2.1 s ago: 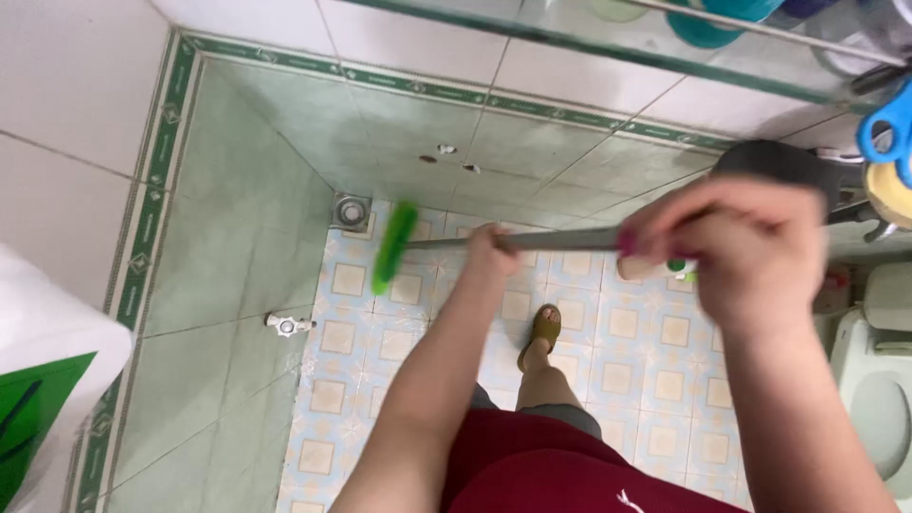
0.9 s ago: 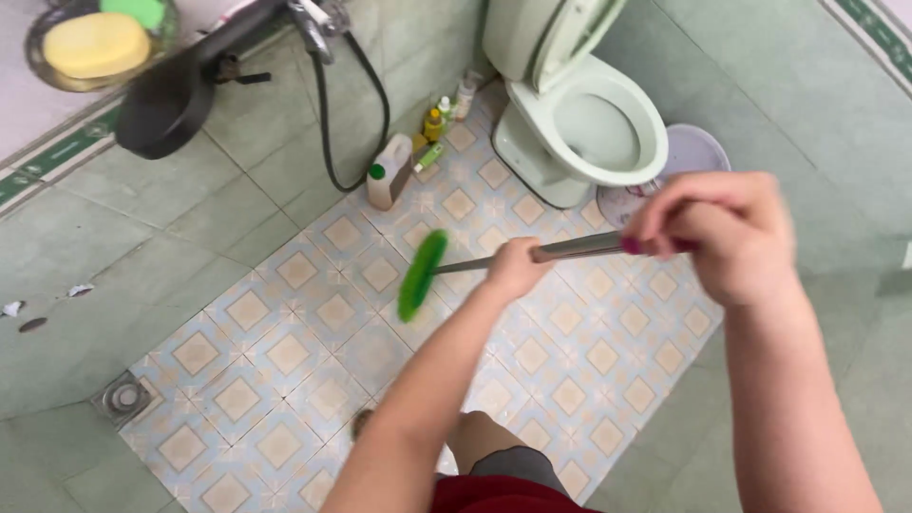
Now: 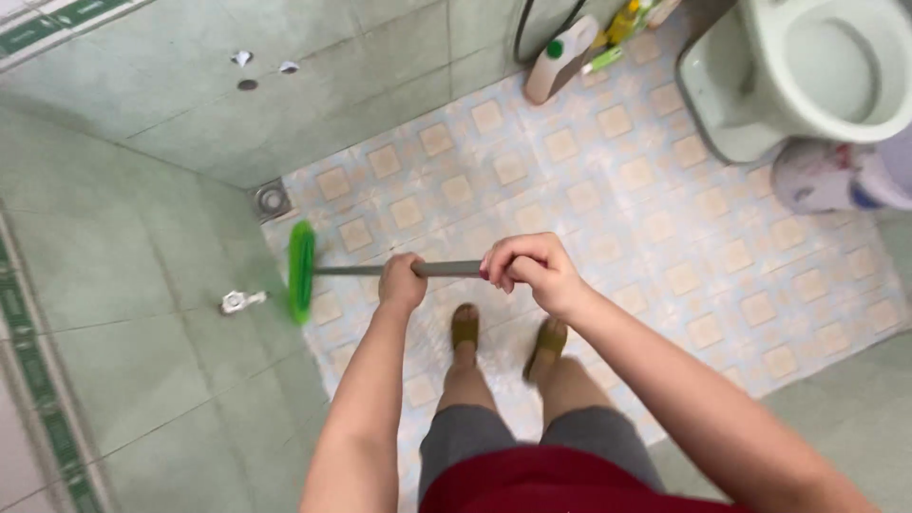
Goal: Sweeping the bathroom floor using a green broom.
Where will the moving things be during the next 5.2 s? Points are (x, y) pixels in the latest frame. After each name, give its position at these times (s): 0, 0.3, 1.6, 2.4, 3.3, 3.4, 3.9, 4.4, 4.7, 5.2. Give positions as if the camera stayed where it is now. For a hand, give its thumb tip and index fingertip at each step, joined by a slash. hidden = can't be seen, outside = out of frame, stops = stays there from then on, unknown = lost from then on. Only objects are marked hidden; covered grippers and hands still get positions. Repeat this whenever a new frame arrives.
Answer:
green broom with metal handle and pink grip: (425, 268) (653, 291) (474, 223) (807, 323) outside outside outside outside outside outside
left hand: (425, 276)/(425, 274) (631, 281)/(620, 284) (482, 209)/(469, 206) (760, 335)/(745, 323) (880, 312)/(900, 307) (887, 306)/(906, 293) (908, 247)/outside (904, 323)/(909, 329) (891, 436)/(887, 443) (860, 453)/(844, 446)
right hand: (517, 281)/(502, 290) (890, 304)/(850, 307) (565, 272)/(545, 271) outside outside outside outside outside outside outside

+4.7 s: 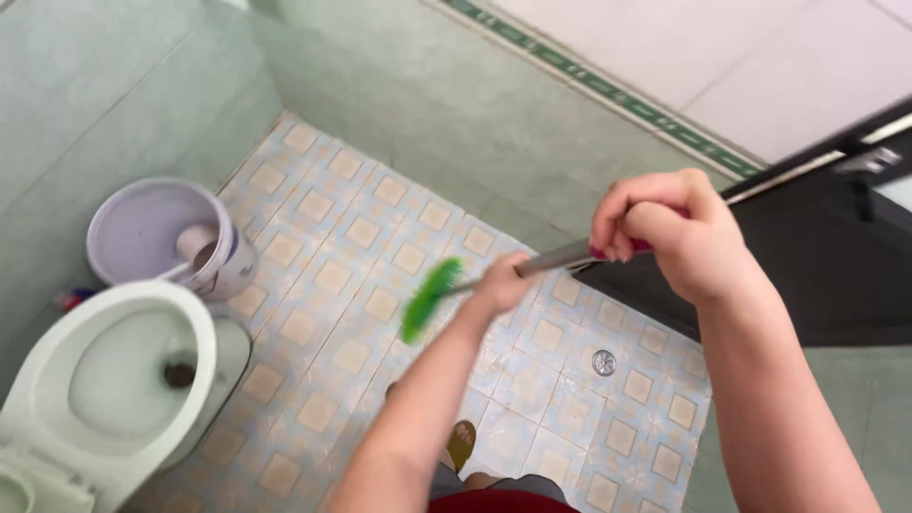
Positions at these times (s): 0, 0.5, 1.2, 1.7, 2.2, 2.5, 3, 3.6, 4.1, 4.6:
green broom with metal handle and pink grip: (536, 265) (587, 293) (327, 157) (356, 110) (270, 134) (292, 97) (262, 73) outside (289, 1) (303, 40)
left hand: (538, 274)/(537, 267) (572, 296)/(565, 296) (333, 180)/(327, 175) (368, 161)/(363, 160) (287, 157)/(292, 141) (312, 125)/(321, 126) (286, 120)/(290, 113) (290, 45)/(295, 45) (301, 60)/(307, 61) (321, 84)/(324, 79)
right hand: (631, 226)/(601, 239) (724, 301)/(705, 297) (369, 158)/(346, 155) (405, 74)/(392, 76) (313, 113)/(292, 113) (302, 86)/(285, 94) (295, 13)/(277, 10) outside outside outside

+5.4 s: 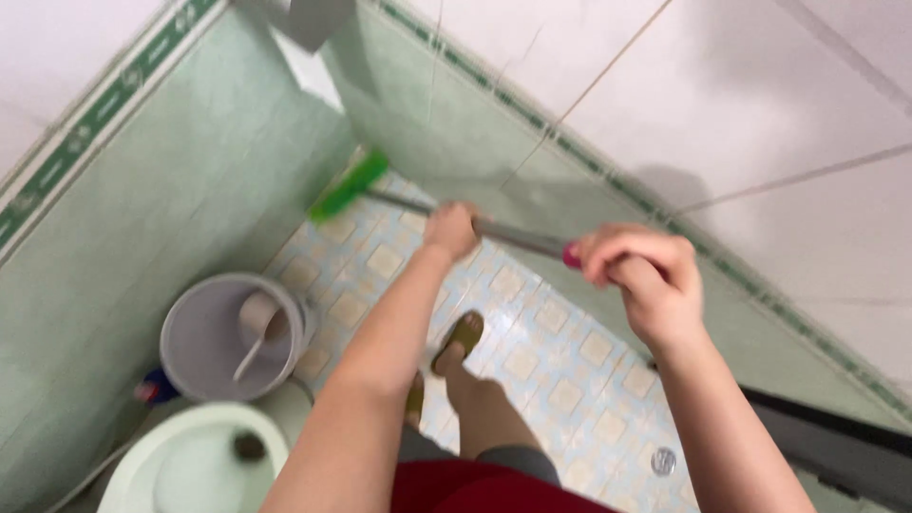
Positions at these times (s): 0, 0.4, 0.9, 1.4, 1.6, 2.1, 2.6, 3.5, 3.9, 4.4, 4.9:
green broom with metal handle and pink grip: (487, 228) (626, 241) (427, 168) (275, 114) (263, 109) (302, 152) (274, 149) (456, 216) (418, 245) outside outside
left hand: (475, 224)/(476, 224) (620, 285)/(594, 282) (445, 196)/(440, 187) (371, 130)/(376, 125) (343, 158)/(338, 156) (397, 168)/(396, 180) (355, 163)/(342, 176) (497, 252)/(485, 260) (423, 245)/(413, 247) (618, 511)/(606, 501) outside
right hand: (617, 273)/(591, 279) (760, 178)/(721, 171) (511, 170)/(469, 151) (146, 13)/outside (132, 15)/outside (162, 50)/(115, 37) (147, 94)/(97, 92) (467, 96)/(456, 95) (499, 309)/(486, 292) outside outside

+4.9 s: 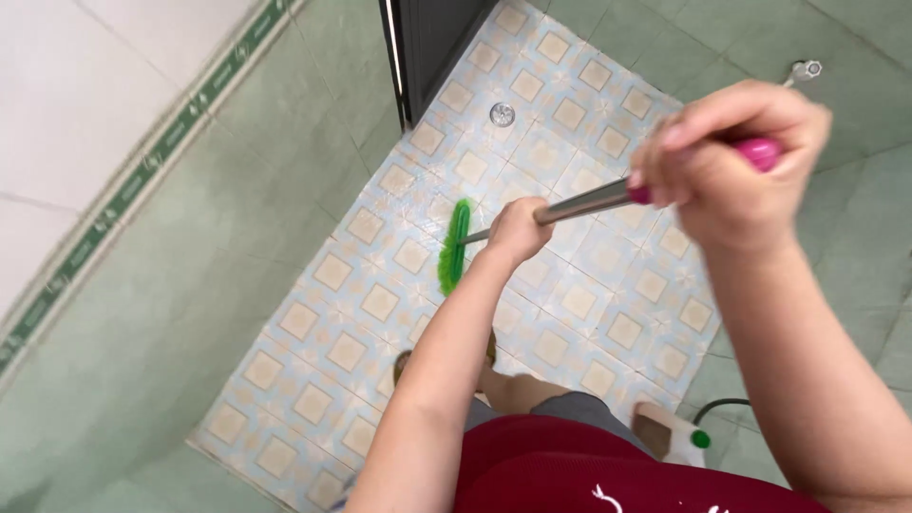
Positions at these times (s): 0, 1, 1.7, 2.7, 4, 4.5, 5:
green broom with metal handle and pink grip: (559, 211) (774, 247) (676, 117) outside outside outside outside
left hand: (549, 219)/(547, 221) (722, 263)/(734, 258) (626, 147)/(630, 144) outside outside outside outside
right hand: (681, 133)/(675, 147) outside (837, 60)/(838, 47) outside outside outside outside

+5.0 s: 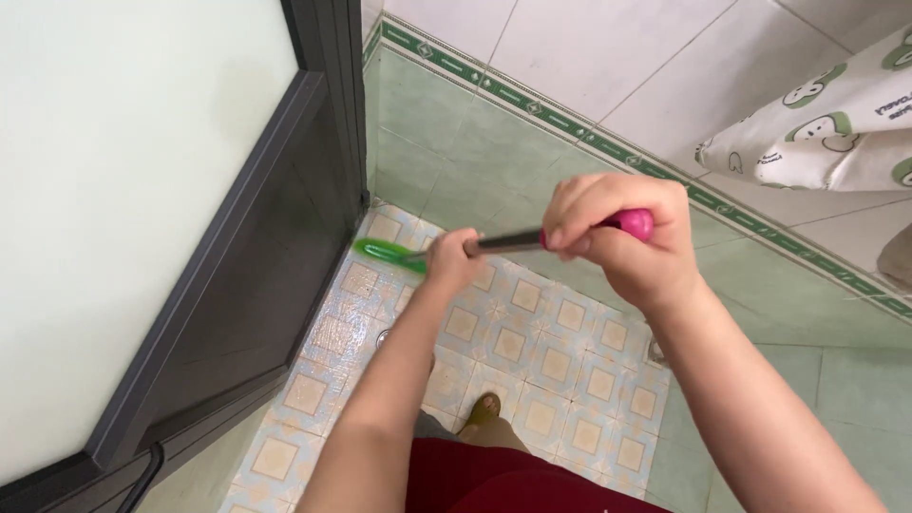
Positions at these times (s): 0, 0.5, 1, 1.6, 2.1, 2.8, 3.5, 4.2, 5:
green broom with metal handle and pink grip: (490, 245) (491, 261) (500, 220) (529, 217) (519, 206) (505, 211) (584, 215) (576, 239) (582, 252)
left hand: (483, 245)/(469, 251) (486, 271)/(471, 261) (477, 221)/(480, 213) (505, 235)/(511, 231) (495, 218)/(504, 213) (480, 216)/(486, 203) (554, 213)/(562, 193) (534, 237)/(550, 223) (543, 251)/(559, 244)
right hand: (577, 250)/(564, 249) (670, 209)/(636, 187) (626, 197)/(618, 195) (689, 145)/(674, 147) (675, 152)/(654, 150) (639, 204)/(633, 201) (712, 221)/(705, 226) (706, 234)/(703, 233) (710, 245)/(700, 240)

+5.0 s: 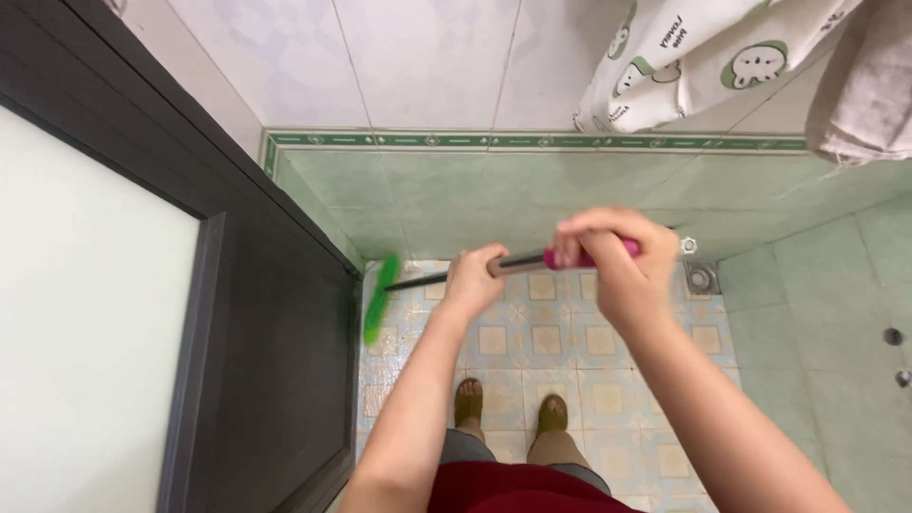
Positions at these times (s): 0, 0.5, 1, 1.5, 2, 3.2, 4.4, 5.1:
green broom with metal handle and pink grip: (510, 265) (522, 277) (527, 279) (578, 284) (670, 291) (577, 258) (861, 347) (711, 332)
left hand: (496, 267)/(507, 254) (509, 278)/(517, 264) (519, 274)/(526, 249) (556, 286)/(563, 270) (641, 291)/(646, 287) (545, 255)/(546, 247) (819, 336)/(829, 330) (669, 329)/(675, 319)
right hand: (589, 228)/(573, 231) (599, 253)/(579, 252) (600, 246)/(582, 245) (687, 260)/(671, 259) (813, 267)/(803, 266) (660, 250)/(655, 246) outside (829, 349)/(816, 339)

